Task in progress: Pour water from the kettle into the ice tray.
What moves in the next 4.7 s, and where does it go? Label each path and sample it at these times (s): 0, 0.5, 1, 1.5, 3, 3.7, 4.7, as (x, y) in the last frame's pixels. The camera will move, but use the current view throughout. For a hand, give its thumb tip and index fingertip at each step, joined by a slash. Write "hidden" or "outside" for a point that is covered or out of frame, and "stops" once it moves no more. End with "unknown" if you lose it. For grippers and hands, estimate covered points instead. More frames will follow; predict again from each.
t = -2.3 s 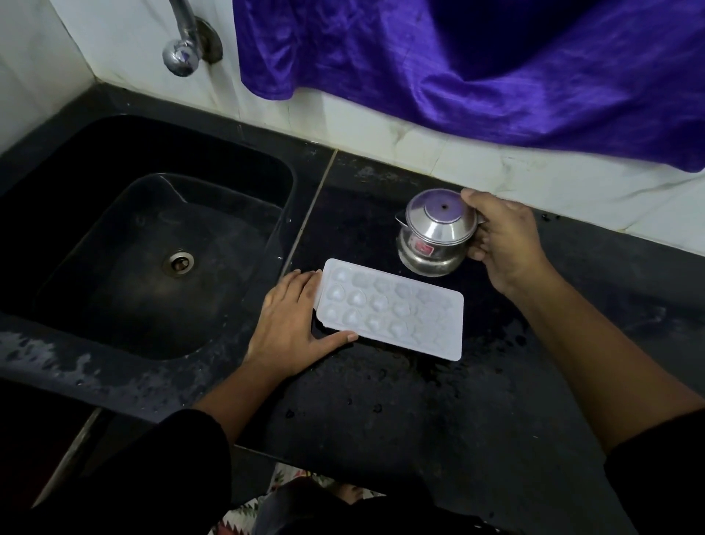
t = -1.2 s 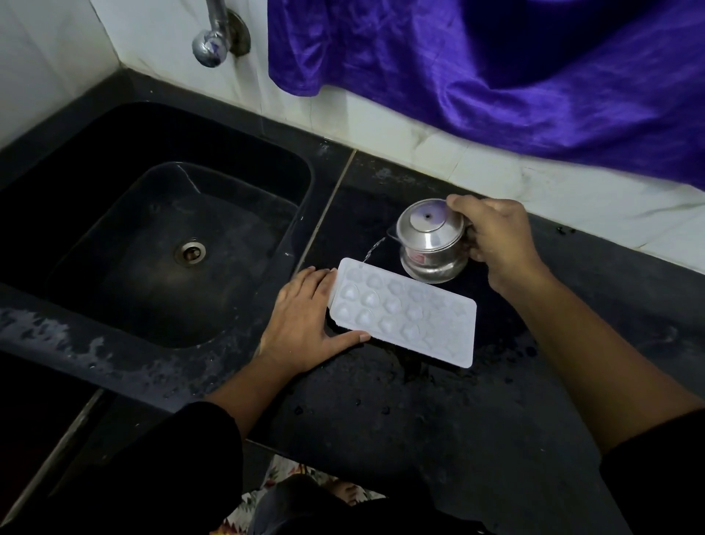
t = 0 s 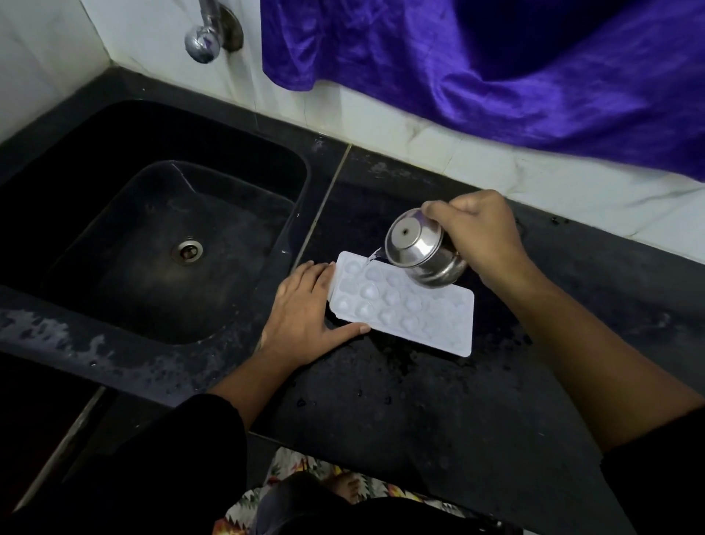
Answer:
small steel kettle: (424, 247) (448, 254) (421, 266) (460, 258) (511, 264) (473, 277) (504, 290)
right hand: (428, 200)/(450, 234) (458, 208)/(477, 245) (418, 226)/(449, 253) (481, 216)/(496, 243) (541, 227)/(540, 257) (475, 237)/(504, 273) (508, 250)/(542, 287)

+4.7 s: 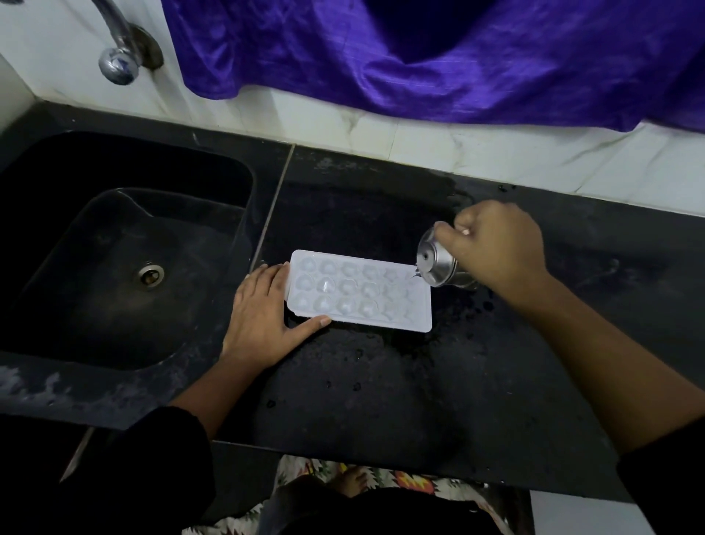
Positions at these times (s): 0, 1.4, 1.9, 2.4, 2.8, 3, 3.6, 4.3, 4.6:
small steel kettle: (443, 260) (463, 268) (500, 268) (484, 285) (481, 287) (504, 285) (441, 285) (474, 271) (437, 272)
right hand: (441, 221)/(476, 251) (462, 227)/(489, 253) (529, 229)/(530, 260) (483, 246)/(524, 278) (482, 250)/(522, 283) (521, 244)/(542, 283) (437, 248)/(468, 277) (496, 230)/(502, 264) (438, 230)/(478, 262)

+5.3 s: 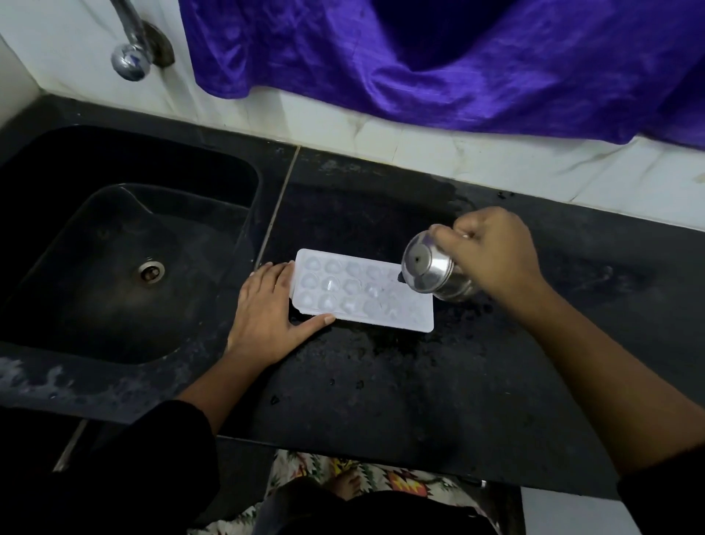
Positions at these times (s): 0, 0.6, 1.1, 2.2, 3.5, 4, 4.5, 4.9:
small steel kettle: (435, 267) (409, 261) (395, 262) (354, 267) (330, 260) (368, 246) (400, 210) (403, 194)
right hand: (439, 226)/(472, 257) (405, 221)/(444, 249) (389, 224)/(426, 248) (340, 226)/(373, 251) (314, 222)/(347, 246) (370, 202)/(390, 228) (421, 195)/(420, 221) (406, 199)/(396, 212)

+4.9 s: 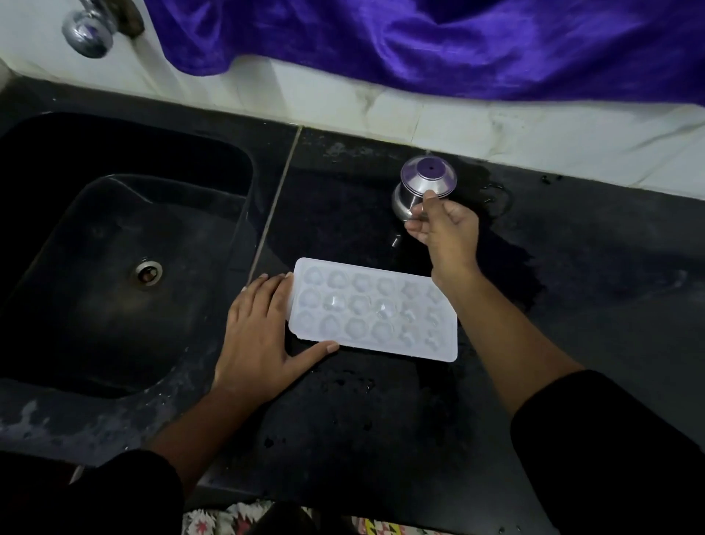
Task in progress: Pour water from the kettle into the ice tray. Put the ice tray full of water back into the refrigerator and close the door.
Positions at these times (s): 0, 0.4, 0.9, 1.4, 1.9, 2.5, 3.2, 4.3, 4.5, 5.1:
white ice tray: (373, 309) (373, 309) (373, 309) (372, 307) (346, 330) (151, 406) outside hidden hidden hidden
left hand: (333, 338)/(286, 276) (334, 339)/(287, 278) (333, 340)/(288, 279) (332, 340)/(292, 284) (228, 310)/(249, 322) outside/(14, 433) outside unknown
right hand: (427, 195)/(414, 213) (427, 191)/(428, 207) (480, 276)/(482, 276) (454, 322)/(447, 316) (445, 345)/(433, 335) (263, 381)/(254, 374) outside unknown

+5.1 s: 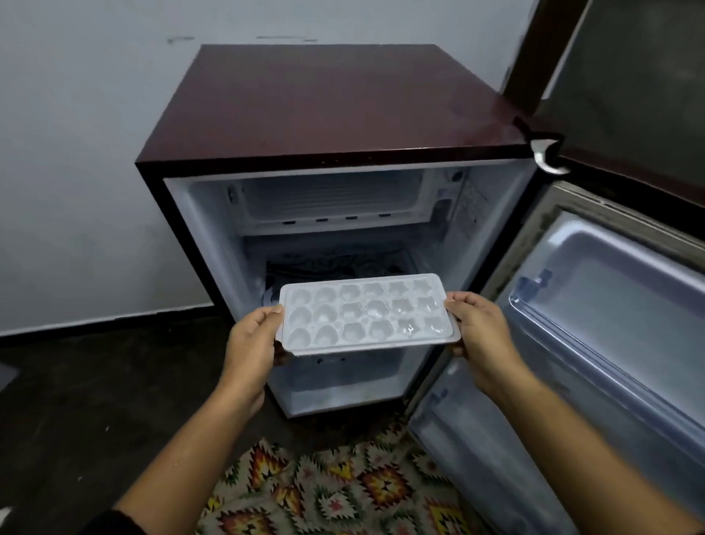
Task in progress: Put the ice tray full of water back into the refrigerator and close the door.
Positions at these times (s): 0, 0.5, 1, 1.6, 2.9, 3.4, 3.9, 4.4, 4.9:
white ice tray: (367, 313) (353, 254) (341, 215) (335, 201) (325, 187) stops
left hand: (279, 309)/(292, 310) (277, 255)/(283, 249) (274, 216)/(281, 216) (268, 219)/(272, 209) (331, 252)/(302, 220) (367, 330)/(342, 287) (497, 436)/(462, 362) outside outside
right hand: (446, 303)/(434, 303) (420, 254)/(405, 249) (402, 217)/(397, 214) (409, 204)/(403, 194) (363, 239)/(378, 220) (391, 332)/(410, 304) (526, 443)/(532, 403) outside outside

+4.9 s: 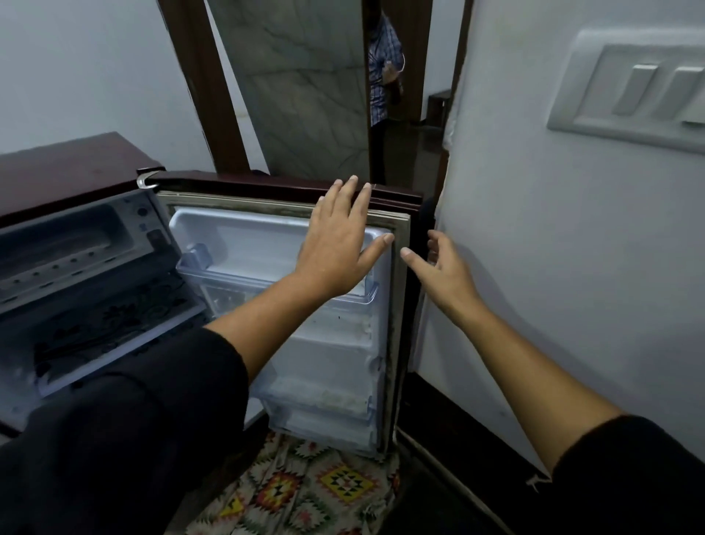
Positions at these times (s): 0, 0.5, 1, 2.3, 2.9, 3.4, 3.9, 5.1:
maroon refrigerator door: (303, 309) (302, 301) (270, 326) (94, 364) (87, 324) (68, 319) (14, 326) outside
left hand: (387, 232)/(362, 184) (390, 237)/(360, 194) (338, 303)/(313, 242) outside outside outside outside outside
right hand: (401, 249)/(428, 229) (396, 250)/(414, 232) (397, 278)/(394, 281) outside outside outside outside outside

